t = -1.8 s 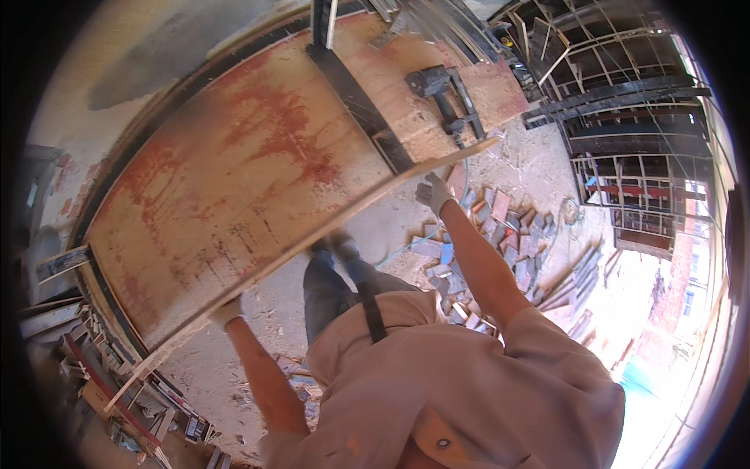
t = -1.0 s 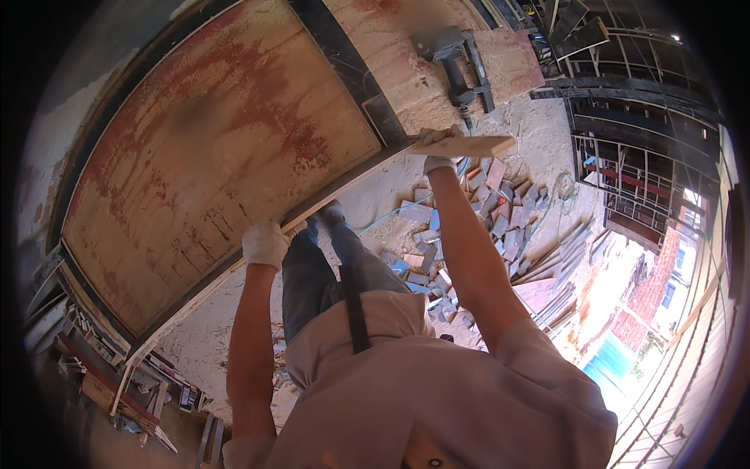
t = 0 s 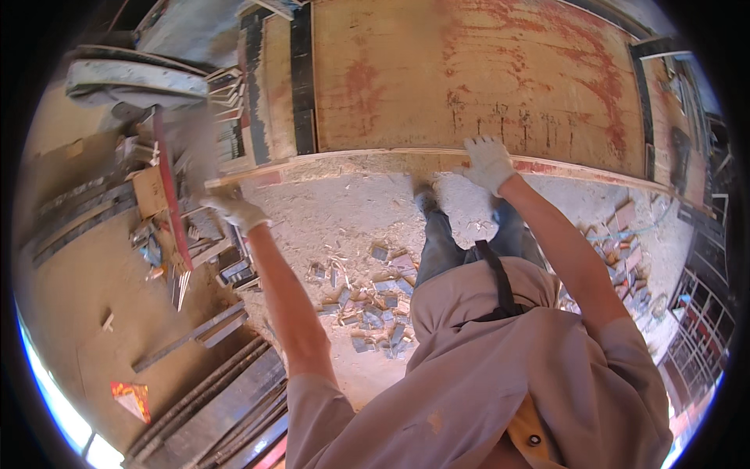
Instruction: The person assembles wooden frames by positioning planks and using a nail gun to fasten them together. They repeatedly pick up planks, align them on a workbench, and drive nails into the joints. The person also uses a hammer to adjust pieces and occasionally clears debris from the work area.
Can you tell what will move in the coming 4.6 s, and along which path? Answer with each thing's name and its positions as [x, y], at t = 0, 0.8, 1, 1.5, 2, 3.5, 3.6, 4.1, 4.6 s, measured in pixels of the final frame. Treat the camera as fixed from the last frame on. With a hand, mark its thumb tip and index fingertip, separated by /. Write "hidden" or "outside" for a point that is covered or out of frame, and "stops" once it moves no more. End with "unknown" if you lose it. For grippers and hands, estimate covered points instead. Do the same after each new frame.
long wooden side panel with end brackets: [428, 163] [551, 161] [513, 138] [590, 176] [606, 177] hidden hidden hidden [653, 203]
pinkish rectangular plywood offcut: [580, 245] [580, 245] [580, 245] [580, 245] [580, 245] [580, 245] [581, 245] [582, 275] [645, 245]
left hand: [210, 196]/[201, 190] [309, 137]/[293, 132] [346, 154]/[332, 144] [592, 162]/[584, 142] [633, 179]/[616, 167] [650, 119]/[652, 106] [652, 123]/[655, 111] [627, 128]/[633, 113] [658, 207]/[659, 177]
right hand: [455, 167]/[467, 145] [482, 231]/[493, 216] [539, 361]/[551, 351] [583, 377]/[581, 368] [618, 349]/[613, 352] [571, 251]/[578, 248] [577, 245]/[587, 242] [577, 278]/[570, 280] [637, 253]/[633, 245]

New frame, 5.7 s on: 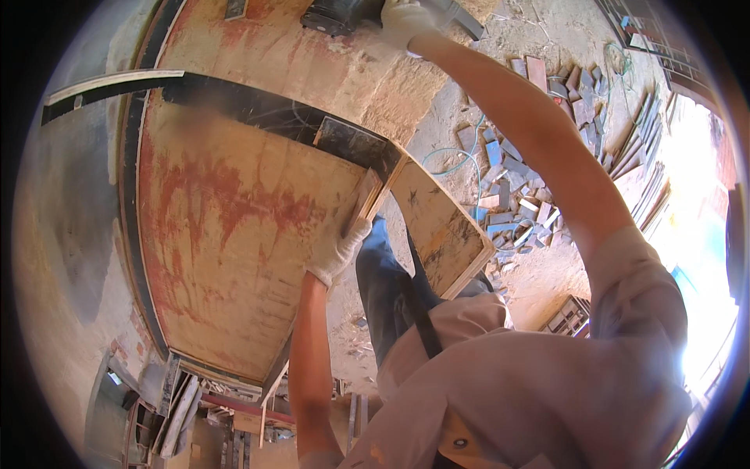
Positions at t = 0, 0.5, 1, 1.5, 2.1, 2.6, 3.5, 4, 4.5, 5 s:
long wooden side panel with end brackets: [342, 240] [329, 234] [290, 234] [282, 240] [280, 249] [266, 259] [263, 247] [251, 244] [272, 260] [326, 257]
black pneumatic nail gun: [369, 14] [521, 99] [437, 243] [425, 240] [426, 249] [402, 256] [400, 254] [397, 227] [395, 259] [415, 392]
left hand: [367, 223]/[355, 200] [363, 212]/[349, 192] [339, 198]/[331, 186] [351, 210]/[321, 208] [346, 245]/[309, 241] [327, 250]/[300, 250] [321, 257]/[295, 246] [314, 253]/[296, 242] [317, 255]/[303, 256] [347, 244]/[331, 244]
right hand: [380, 18]/outside [505, 112]/[499, 105] [435, 241]/[437, 255] [420, 238]/[429, 255] [422, 251]/[418, 262] [400, 263]/[412, 275] [399, 262]/[393, 264] [398, 230]/[392, 236] [391, 255]/[391, 263] [533, 154]/[534, 166]

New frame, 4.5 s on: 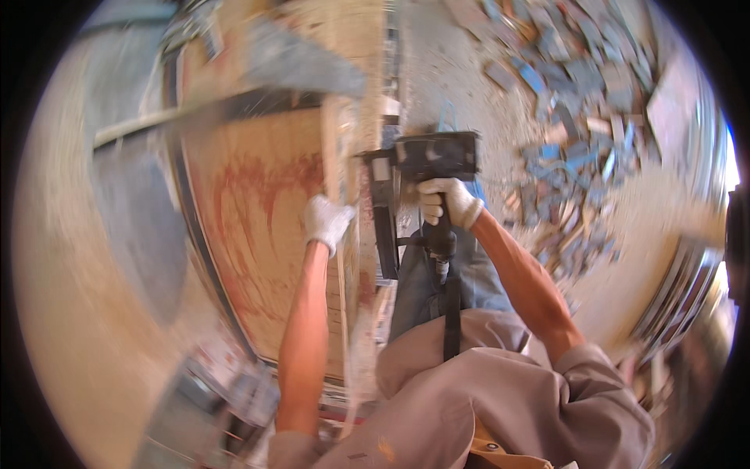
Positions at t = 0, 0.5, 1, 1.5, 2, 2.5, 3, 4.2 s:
long wooden side panel with end brackets: [348, 252] [389, 256] [386, 280] [391, 267] [369, 270] stops
black pneumatic nail gun: [420, 182] [287, 214] [280, 9] [265, 38] [264, 121] stops
left hand: [350, 209]/[338, 214] [372, 187]/[362, 196] [375, 192]/[364, 198] [374, 194]/[364, 199] [405, 319]/[409, 314] [487, 361]/[488, 361] [434, 395]/[437, 390] [360, 448]/[361, 446]
right hand: [421, 184]/[424, 193] outside/[498, 11] outside outside [485, 114]/[485, 101] [423, 274]/[425, 265] [367, 408]/[365, 402] outside

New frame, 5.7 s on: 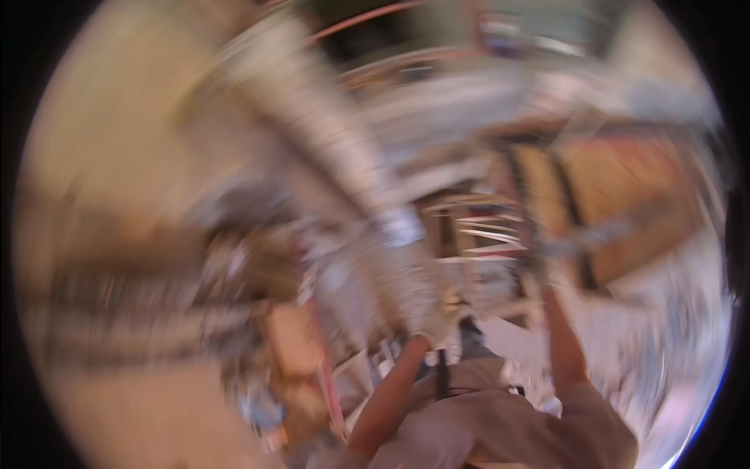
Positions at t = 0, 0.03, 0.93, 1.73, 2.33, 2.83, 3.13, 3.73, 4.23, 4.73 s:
long dark plywood strip: [598, 234] [590, 237] hidden [630, 218] [630, 218] [630, 218] [630, 218] hidden hidden hidden
long dark plywood strip: hidden hidden [124, 386] [578, 222] [569, 225] [640, 179] [658, 195] hidden hidden hidden
left hand: [452, 311]/[442, 297] [446, 311]/[435, 295] [155, 379]/[148, 395] [448, 363]/[442, 321] [448, 269]/[452, 274] [599, 155]/[600, 166] [524, 273]/[524, 274] [570, 361]/[567, 362] [589, 432]/[589, 432] [558, 462]/[556, 462]
right hand: [501, 276]/[509, 267] [512, 265]/[519, 257] [423, 276]/[427, 272] [536, 254]/[497, 246] [530, 262]/[518, 266] [456, 440]/[448, 433] [425, 430]/[418, 423] [485, 466]/[480, 460] outside [546, 462]/[537, 464]

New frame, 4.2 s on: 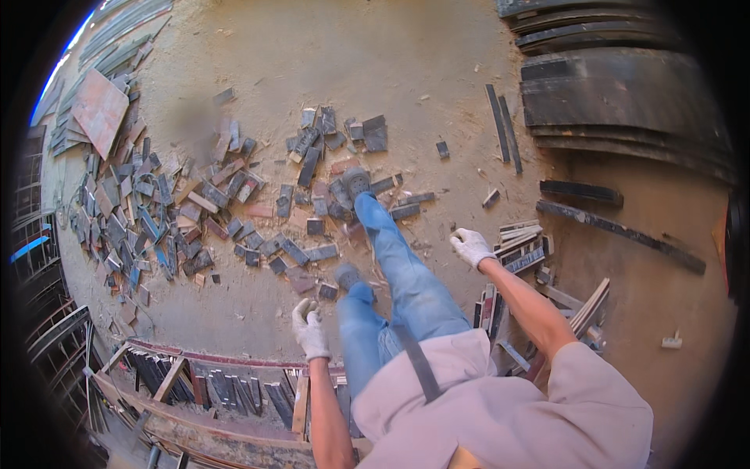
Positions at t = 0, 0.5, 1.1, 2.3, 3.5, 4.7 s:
bunch of dark wood offcuts: [307, 141] [307, 141] [309, 155] [306, 207] [324, 206] [298, 212]
small dark wood block: hidden hidden hidden [298, 164] [338, 164] [272, 183]
left hand: [312, 314]/[306, 302] [338, 194]/[339, 188] [327, 181]/[326, 176] [295, 183]/[294, 187] [314, 182]/[312, 185] [280, 199]/[275, 203]
right hand: [452, 238]/[453, 241] [335, 132]/[350, 131] [308, 146]/[302, 140] [302, 162]/[307, 159] [339, 165]/[338, 157] [275, 190]/[276, 182]

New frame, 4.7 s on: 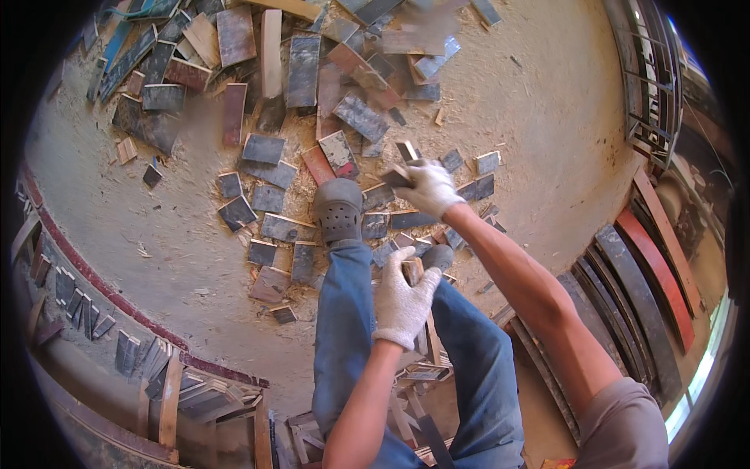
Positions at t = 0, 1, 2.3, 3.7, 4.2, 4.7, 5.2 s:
bunch of dark wood offcuts: [422, 303] [116, 462] hidden hidden hidden [154, 446] [154, 446]

